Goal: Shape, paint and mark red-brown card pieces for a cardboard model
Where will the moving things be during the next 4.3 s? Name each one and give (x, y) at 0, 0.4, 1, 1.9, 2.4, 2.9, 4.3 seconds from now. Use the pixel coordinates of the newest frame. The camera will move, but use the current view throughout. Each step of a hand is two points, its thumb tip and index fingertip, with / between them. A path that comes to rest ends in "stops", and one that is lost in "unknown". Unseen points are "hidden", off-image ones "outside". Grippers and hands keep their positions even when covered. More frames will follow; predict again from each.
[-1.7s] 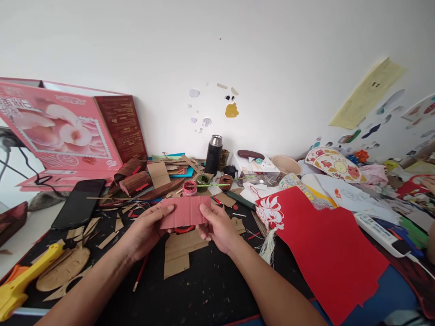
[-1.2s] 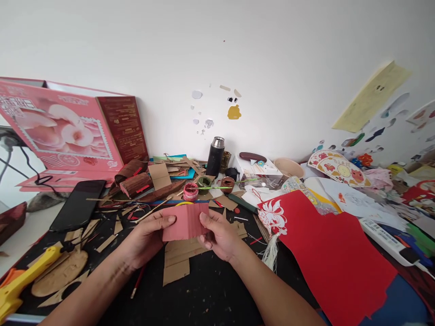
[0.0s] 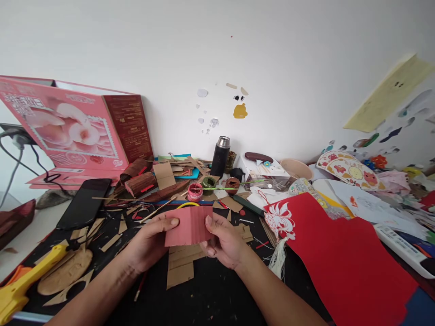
red-brown painted card piece: (189, 225) (188, 227) (188, 223) (191, 220) (192, 220) (192, 224) (186, 213)
left hand: (180, 221)/(191, 217) (179, 224)/(191, 220) (178, 218)/(189, 214) (178, 211)/(182, 216) (177, 213)/(179, 218) (176, 213)/(182, 215) (171, 202)/(176, 207)
right hand: (207, 216)/(195, 224) (208, 217)/(199, 229) (210, 212)/(203, 230) (214, 207)/(206, 224) (214, 209)/(207, 229) (211, 215)/(201, 237) (198, 205)/(191, 224)

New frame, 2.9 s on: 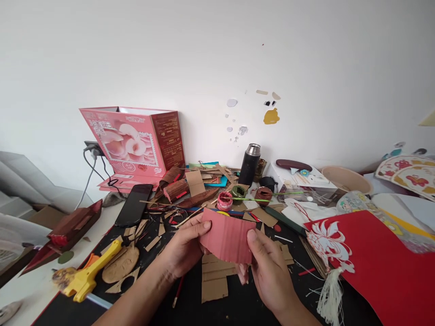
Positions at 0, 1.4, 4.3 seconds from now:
red-brown painted card piece: (228, 237) (221, 225) (226, 226)
left hand: (212, 223)/(215, 225) (207, 211)/(210, 216) (202, 204)/(198, 196)
right hand: (248, 230)/(236, 252) (234, 218)/(225, 236) (240, 210)/(238, 228)

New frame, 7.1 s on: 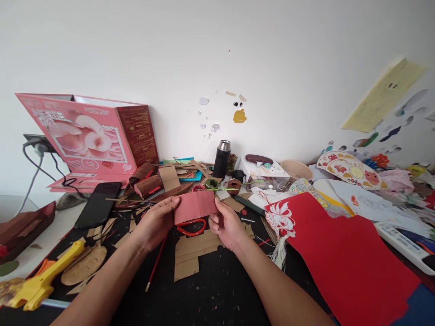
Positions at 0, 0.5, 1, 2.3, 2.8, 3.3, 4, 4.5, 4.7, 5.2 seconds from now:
red-brown painted card piece: (195, 206) (191, 208) (189, 211) (181, 214) (190, 199) (186, 211) (190, 214) stops
left hand: (181, 199)/(182, 198) (178, 200)/(188, 197) (179, 199)/(178, 199) (166, 186)/(175, 194) (178, 201)/(179, 200) (181, 198)/(180, 199) (183, 200)/(190, 201) (182, 202)/(196, 200) (180, 205)/(194, 204) (179, 206)/(193, 202)
right hand: (214, 198)/(216, 210) (210, 202)/(212, 215) (213, 198)/(213, 215) (206, 204)/(210, 220) (212, 199)/(214, 215) (206, 203)/(201, 216) (202, 208)/(205, 219) stops

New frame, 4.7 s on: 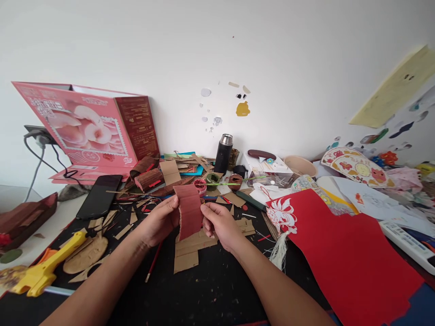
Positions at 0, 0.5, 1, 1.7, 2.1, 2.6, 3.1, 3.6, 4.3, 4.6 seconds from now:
red-brown painted card piece: (190, 210) (189, 211) (191, 210) (193, 207) (192, 207) (195, 215) (192, 219) (193, 202) stops
left hand: (180, 199)/(195, 198) (179, 200)/(193, 197) (182, 200)/(196, 196) (186, 199)/(188, 197) (187, 197)/(188, 199) (192, 206)/(195, 202) (194, 204)/(197, 203) (188, 201)/(188, 194) (178, 195)/(182, 189) (181, 197)/(184, 191)
right hand: (200, 204)/(204, 216) (201, 204)/(204, 216) (201, 204)/(206, 216) (202, 201)/(205, 213) (205, 200)/(206, 213) (208, 197)/(209, 210) (209, 197)/(209, 211) (212, 194)/(216, 209) stops

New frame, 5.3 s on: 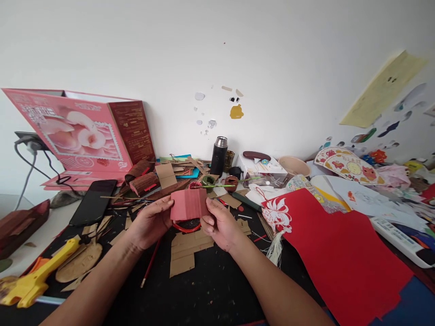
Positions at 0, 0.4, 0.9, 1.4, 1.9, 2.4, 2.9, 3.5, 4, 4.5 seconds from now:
red-brown painted card piece: (188, 205) (187, 209) (186, 203) (187, 204) (185, 204) (183, 207) (188, 201) (182, 199) (185, 194) (185, 203)
left hand: (176, 201)/(184, 192) (173, 206)/(184, 199) (174, 198)/(178, 193) (175, 200)/(179, 196) (175, 202)/(179, 196) (174, 198)/(181, 194) (183, 207)/(184, 199) (169, 194)/(172, 191) (176, 197)/(170, 196) (180, 200)/(176, 200)
right hand: (207, 198)/(209, 210) (204, 202)/(204, 214) (207, 197)/(212, 211) (206, 198)/(210, 212) (205, 199)/(209, 212) (204, 200)/(208, 212) (208, 196)/(211, 211) (197, 204)/(203, 221) (196, 206)/(201, 221) (199, 202)/(200, 212)

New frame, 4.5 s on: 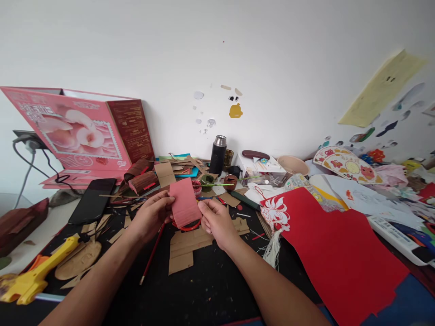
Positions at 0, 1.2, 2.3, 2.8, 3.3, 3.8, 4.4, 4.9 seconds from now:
red-brown painted card piece: (184, 202) (185, 211) (188, 196) (183, 203) (189, 203) (182, 205) (187, 207) (188, 211)
left hand: (179, 199)/(175, 199) (182, 207)/(172, 211) (182, 200)/(178, 202) (174, 195)/(173, 194) (178, 200)/(178, 198) (176, 198)/(182, 194) (183, 209)/(183, 201) (188, 211)/(186, 206)
right hand: (198, 201)/(198, 210) (191, 209)/(193, 217) (198, 201)/(198, 207) (199, 201)/(200, 209) (205, 197)/(209, 207) (203, 198)/(209, 209) (204, 197)/(208, 210) (202, 199)/(202, 210)

